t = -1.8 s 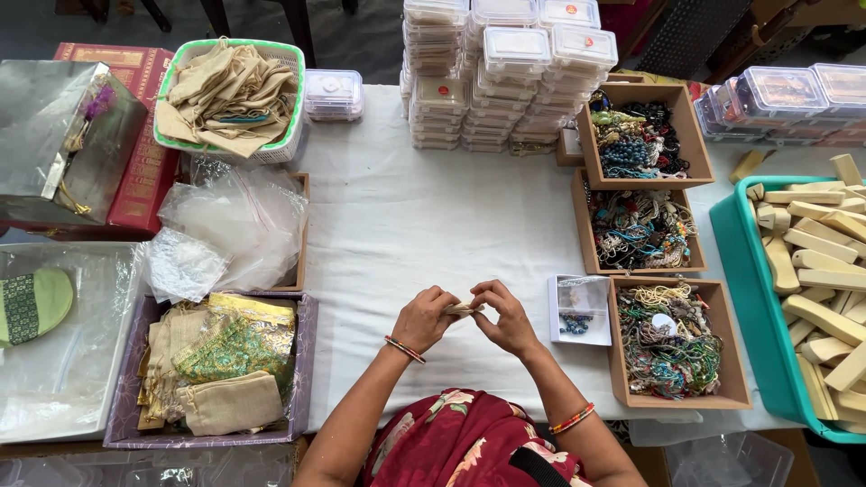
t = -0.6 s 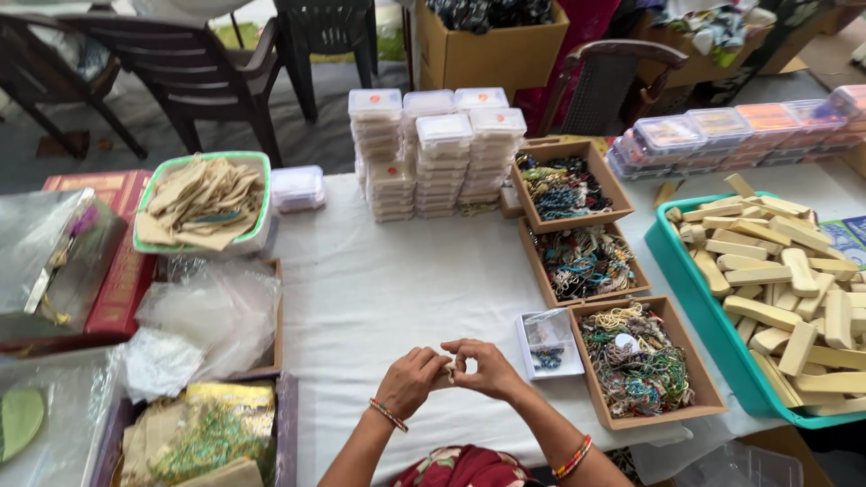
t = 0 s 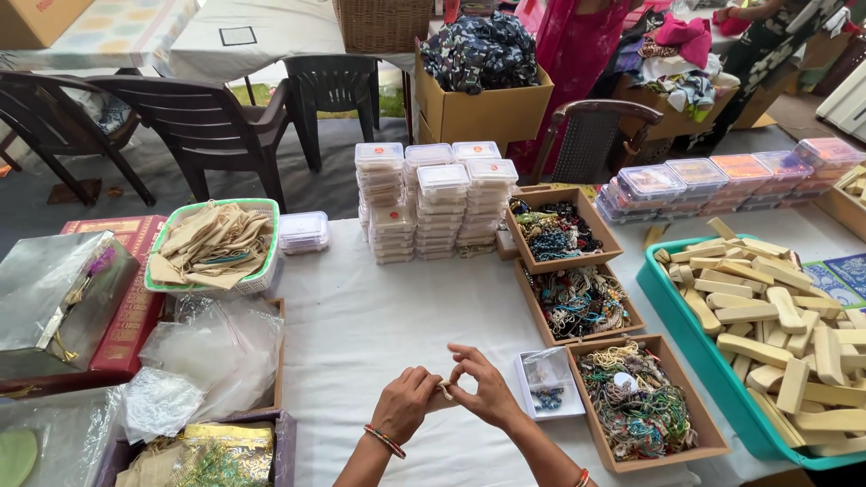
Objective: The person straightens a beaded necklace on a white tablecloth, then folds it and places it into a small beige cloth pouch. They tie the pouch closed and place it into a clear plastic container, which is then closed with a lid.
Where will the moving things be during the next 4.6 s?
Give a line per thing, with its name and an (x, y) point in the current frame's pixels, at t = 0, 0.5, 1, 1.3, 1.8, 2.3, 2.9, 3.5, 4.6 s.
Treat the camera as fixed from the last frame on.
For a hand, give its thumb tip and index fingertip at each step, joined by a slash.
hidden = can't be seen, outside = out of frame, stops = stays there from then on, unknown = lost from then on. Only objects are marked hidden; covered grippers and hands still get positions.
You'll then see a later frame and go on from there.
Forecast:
small beige cloth pouch: (442, 394) (445, 391) (451, 395) (421, 400) (437, 399) (433, 411) (436, 404) (430, 407) (432, 419)
left hand: (437, 393)/(438, 379) (445, 376)/(423, 362) (447, 394)/(436, 391) (428, 387)/(420, 377) (427, 393)/(418, 378) (433, 397)/(415, 395) (430, 395)/(416, 394) (426, 392)/(425, 385) (429, 404)/(422, 395)
right hand: (449, 389)/(456, 386) (453, 368)/(450, 369) (436, 362)/(437, 354) (408, 372)/(407, 357) (387, 373)/(388, 341) (403, 364)/(412, 334) (414, 343)/(433, 323) (414, 363)/(417, 344) (407, 375)/(425, 342)

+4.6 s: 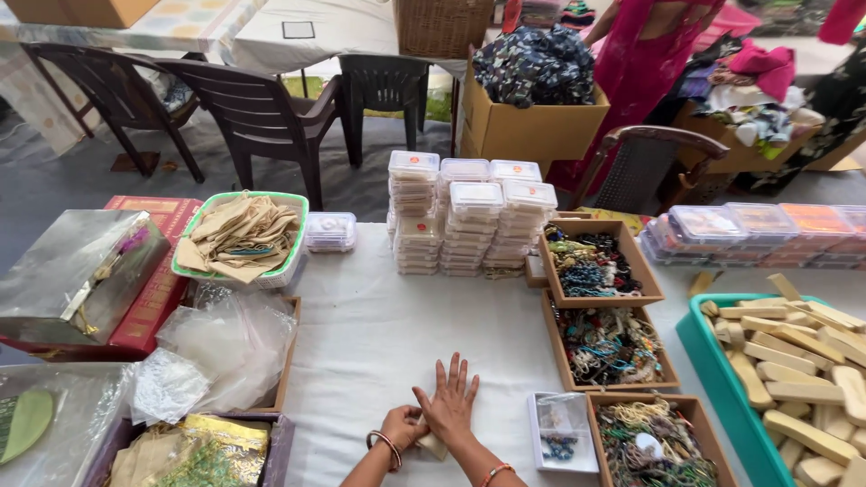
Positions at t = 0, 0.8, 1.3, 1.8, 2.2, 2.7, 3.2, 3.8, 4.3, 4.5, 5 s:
small beige cloth pouch: (433, 442) (443, 433) (443, 422) (441, 426) (440, 418) (430, 401) (422, 412) (428, 404) (423, 411) stops
left hand: (433, 426)/(427, 413) (440, 425)/(436, 416) (439, 418)/(436, 409) (437, 419)/(432, 408) (438, 409)/(433, 407) (412, 407)/(419, 403) (404, 443)/(419, 426) (406, 438)/(419, 424) (412, 430)/(426, 408) (412, 435)/(428, 409) (403, 426)/(413, 411)
right hand: (413, 394)/(436, 362) (422, 367)/(438, 344) (431, 345)/(448, 326) (428, 380)/(431, 365) (448, 414)/(446, 404) (446, 411)/(443, 406) (430, 437)/(428, 395) (456, 416)/(445, 409) (422, 430)/(424, 391) (420, 436)/(431, 391) (436, 433)/(438, 405)

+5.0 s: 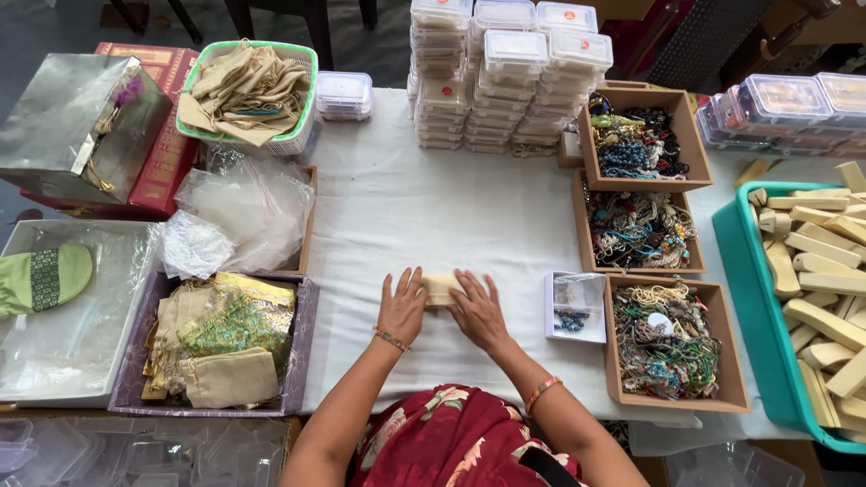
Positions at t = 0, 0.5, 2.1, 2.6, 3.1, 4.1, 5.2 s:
small beige cloth pouch: (440, 291) (442, 299) (477, 298) (478, 298) (477, 297) (448, 263) (422, 284)
clear plastic container with red sticker: hidden hidden hidden hidden (20, 354) (425, 277) (422, 282)
left hand: (416, 301)/(426, 288) (433, 299)/(433, 294) unknown
right hand: (447, 309)/(451, 284) (449, 290)/(447, 280) (480, 290)/(477, 292) (481, 291)/(477, 290) (480, 290)/(476, 289) (465, 268)/(456, 257) (431, 277)/(432, 275)

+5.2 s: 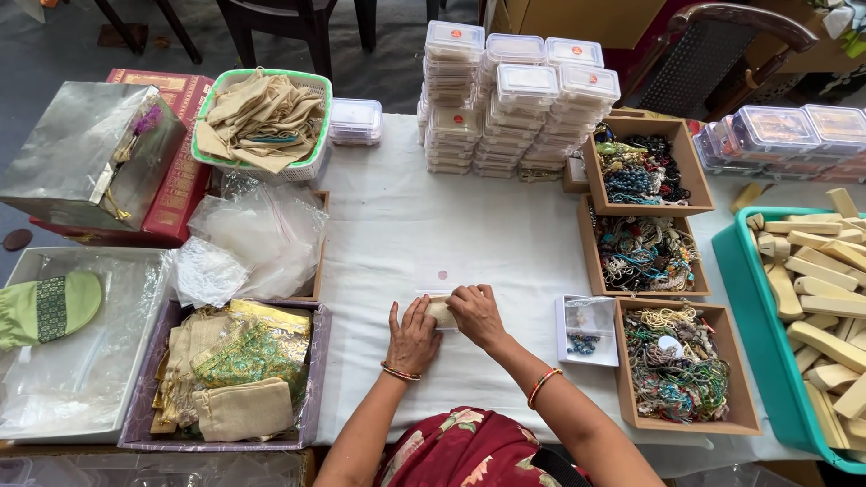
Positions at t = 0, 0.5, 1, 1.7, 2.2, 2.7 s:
clear plastic container with red sticker: (438, 310) (443, 310) (443, 307) (438, 308) (446, 198) (453, 126)
left hand: (438, 334)/(431, 321) (437, 313)/(435, 308) (431, 301)/(419, 285) (428, 331)/(431, 310) (440, 337)/(427, 288) (433, 320)/(438, 300)
right hand: (448, 306)/(449, 303) (458, 306)/(453, 305) (467, 298)/(464, 289) (453, 329)/(458, 311) (457, 219)/(459, 199) (457, 146)/(452, 118)

